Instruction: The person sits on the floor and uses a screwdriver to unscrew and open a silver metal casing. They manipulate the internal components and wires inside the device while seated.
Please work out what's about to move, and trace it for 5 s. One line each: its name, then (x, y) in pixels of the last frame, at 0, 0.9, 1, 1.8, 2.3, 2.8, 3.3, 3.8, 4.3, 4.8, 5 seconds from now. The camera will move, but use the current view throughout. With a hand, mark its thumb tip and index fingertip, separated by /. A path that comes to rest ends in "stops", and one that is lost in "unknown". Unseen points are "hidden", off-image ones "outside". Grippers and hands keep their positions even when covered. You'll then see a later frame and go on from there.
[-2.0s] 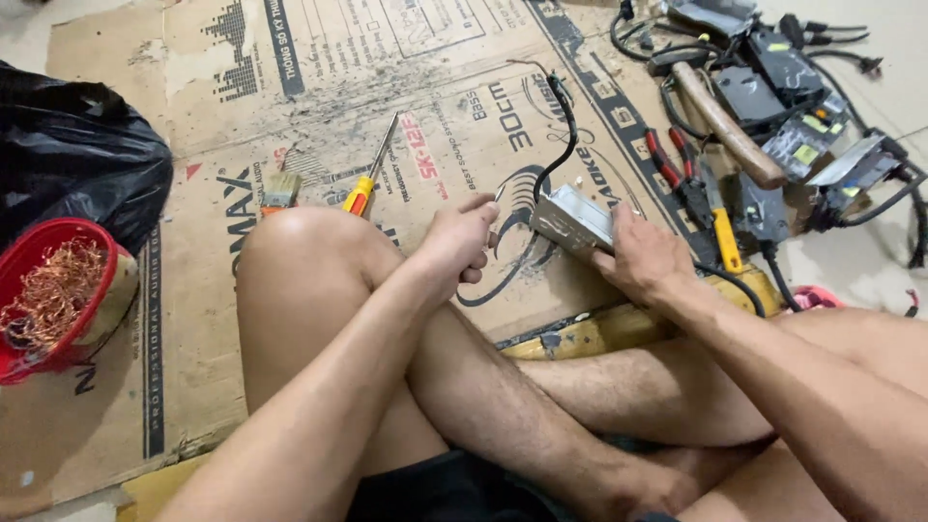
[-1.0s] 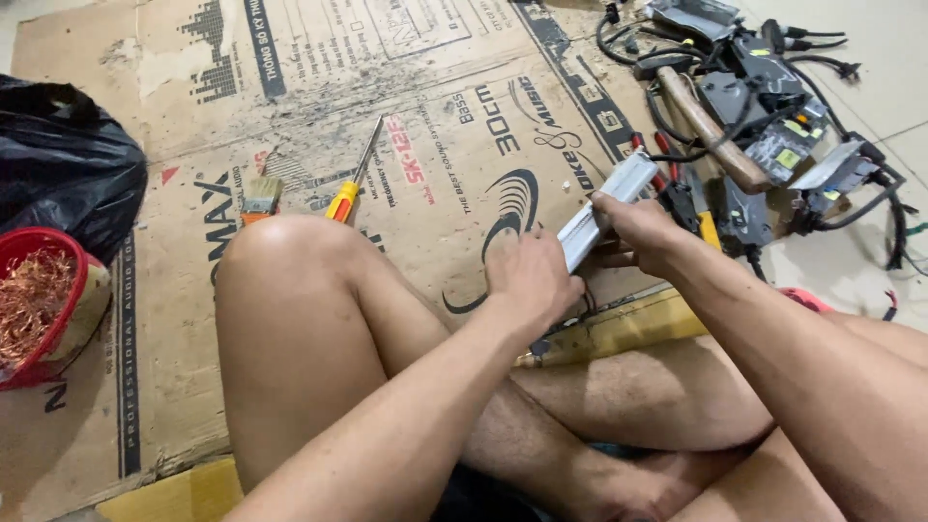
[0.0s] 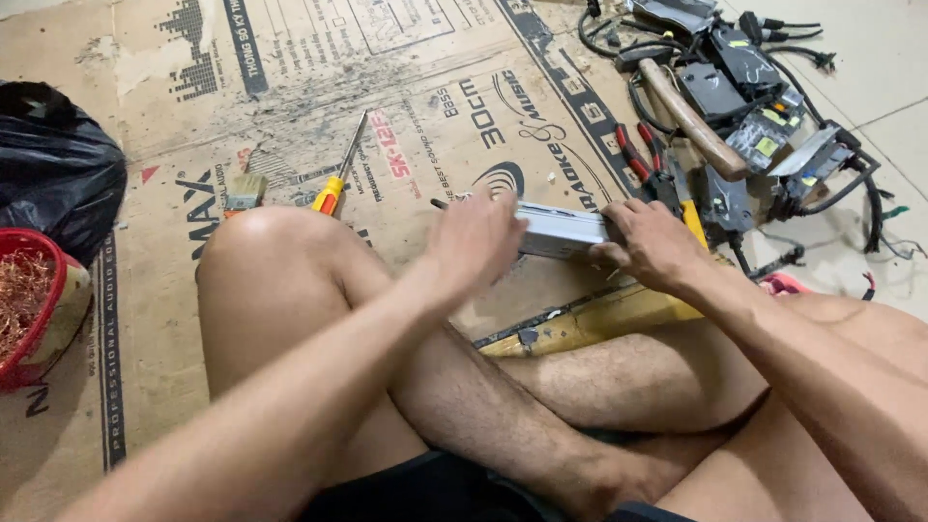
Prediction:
silver metal casing with black cables: (554, 231) (533, 233) (533, 234) (530, 237) (528, 241) (534, 237) (531, 236) (541, 233) (540, 234) (548, 234) (549, 230)
small pale-handled screwdriver: hidden (547, 250) (548, 250) (555, 257) (544, 264) (548, 259) (547, 252) (563, 251) (570, 250) (576, 252) (584, 243)
left hand: (521, 225)/(506, 217) (543, 260)/(523, 272) (545, 259)/(524, 271) (561, 268)/(543, 290) (549, 275)/(519, 286) (548, 272)/(534, 282) (549, 260)/(528, 276) (570, 253)/(551, 289) (583, 266)/(556, 299) (572, 272)/(553, 291) (588, 245)/(594, 274)
right hand: (600, 250)/(606, 219) (572, 267)/(592, 245) (570, 268)/(590, 245) (579, 278)/(590, 246) (572, 280)/(590, 245) (574, 263)/(588, 234) (572, 265)/(586, 234) (589, 262)/(589, 231) (588, 260)/(590, 234) (595, 263)/(598, 234) (598, 259)/(601, 228)

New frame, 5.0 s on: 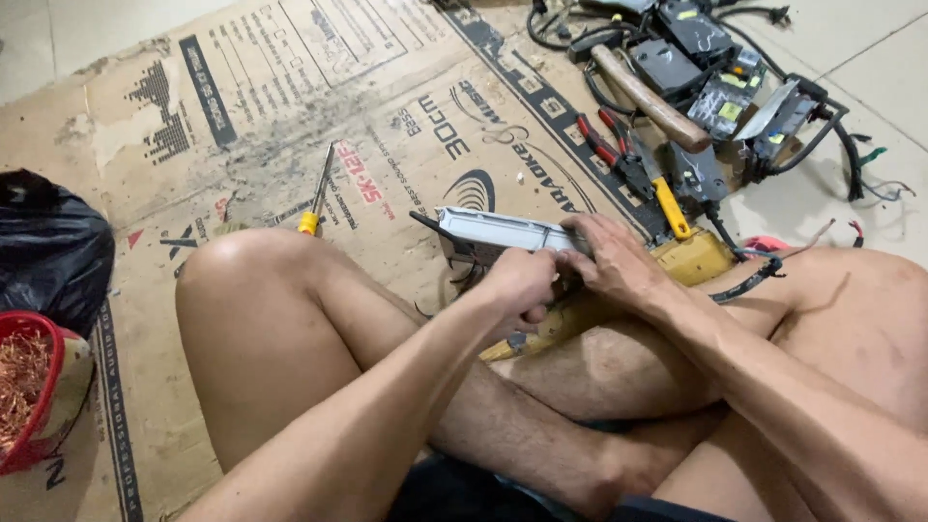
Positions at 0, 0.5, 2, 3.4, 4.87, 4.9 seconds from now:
left hand: (545, 248)/(559, 274) (550, 258)/(561, 273) (521, 270)/(503, 274) (552, 252)/(557, 272) (538, 274)/(529, 290) (544, 273)/(532, 292)
right hand: (564, 257)/(562, 225) (561, 257)/(562, 228) (565, 265)/(583, 233) (566, 261)/(579, 229) stops

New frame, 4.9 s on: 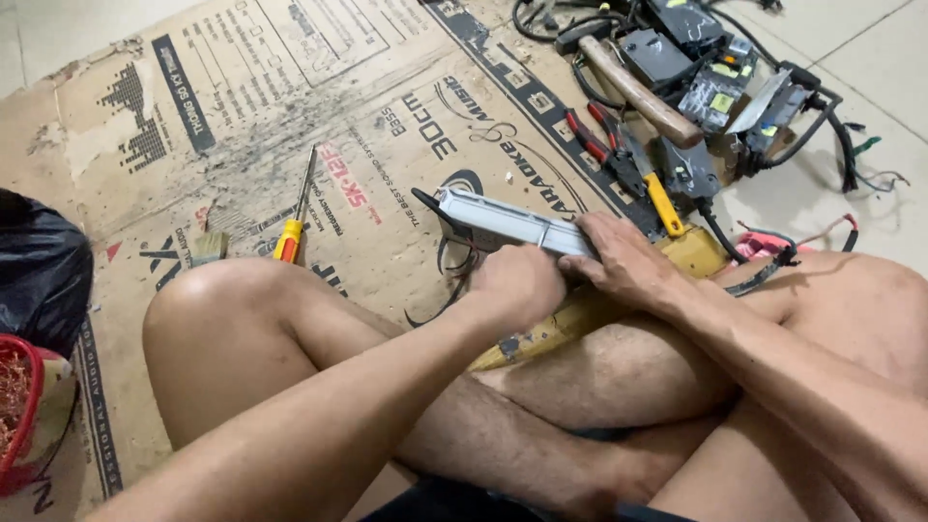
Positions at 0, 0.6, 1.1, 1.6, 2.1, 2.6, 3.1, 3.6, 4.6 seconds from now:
silver metal casing with black cables: (518, 228) (489, 254) (484, 255) (487, 250) (498, 241) (494, 235) (495, 224) (491, 238) (494, 248)
small pale-handled screwdriver: (539, 244) (503, 275) (490, 277) (494, 262) (513, 254) (521, 237) (514, 244) (506, 251) (542, 285)
left hand: (540, 272)/(528, 291) (507, 298)/(482, 303) (485, 298)/(469, 303) (480, 280)/(467, 285) (516, 271)/(506, 303) (543, 256)/(545, 280) (553, 253)/(532, 280) (501, 277)/(489, 288) (544, 299)/(530, 306)
right hand: (567, 262)/(573, 226) (548, 283)/(549, 249) (520, 257)/(539, 257) (532, 272)/(550, 251) (538, 262)/(560, 243) (546, 255)/(557, 239) (549, 255)/(560, 233) (530, 260)/(552, 240) (566, 283)/(573, 248)

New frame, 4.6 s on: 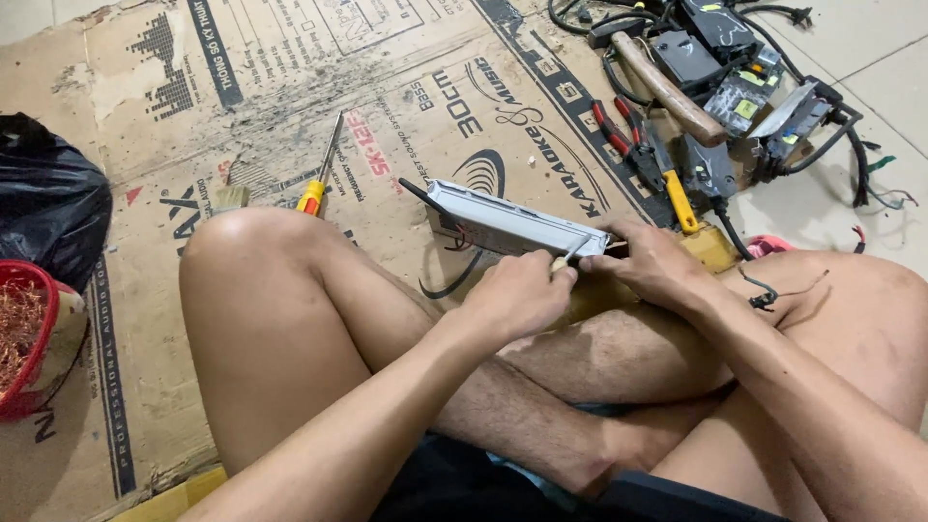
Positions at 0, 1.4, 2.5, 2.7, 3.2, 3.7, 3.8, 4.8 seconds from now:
silver metal casing with black cables: (516, 225) (512, 215) (514, 213) (515, 211) (508, 207) (502, 252) (503, 256) (503, 241)
small pale-handled screwdriver: (564, 260) (536, 229) (538, 230) (535, 229) (534, 224) (512, 262) (511, 259) (533, 246)
left hand: (565, 272)/(549, 281) (530, 250)/(513, 260) (536, 253)/(528, 276) (523, 254)/(515, 267) (543, 239)/(527, 268) (511, 278)/(494, 285) (511, 276)/(492, 287) (531, 267)/(515, 282)
right hand: (586, 263)/(594, 231) (553, 239)/(564, 221) (552, 238)/(564, 220) (554, 237)/(563, 220) (551, 237)/(563, 218) (562, 267)/(552, 234) (562, 268)/(553, 234) (563, 266)/(569, 232)

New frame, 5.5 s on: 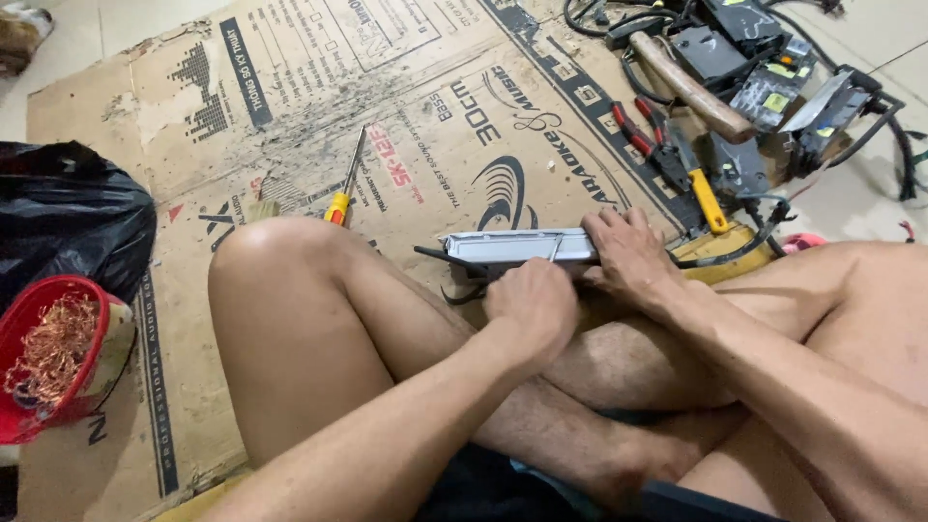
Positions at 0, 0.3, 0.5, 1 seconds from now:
small pale-handled screwdriver: (552, 257) (564, 236) (563, 244) (553, 262)
left hand: (544, 282)/(542, 302) (586, 269)/(593, 271) (588, 277)/(578, 314) (551, 276)/(532, 291)

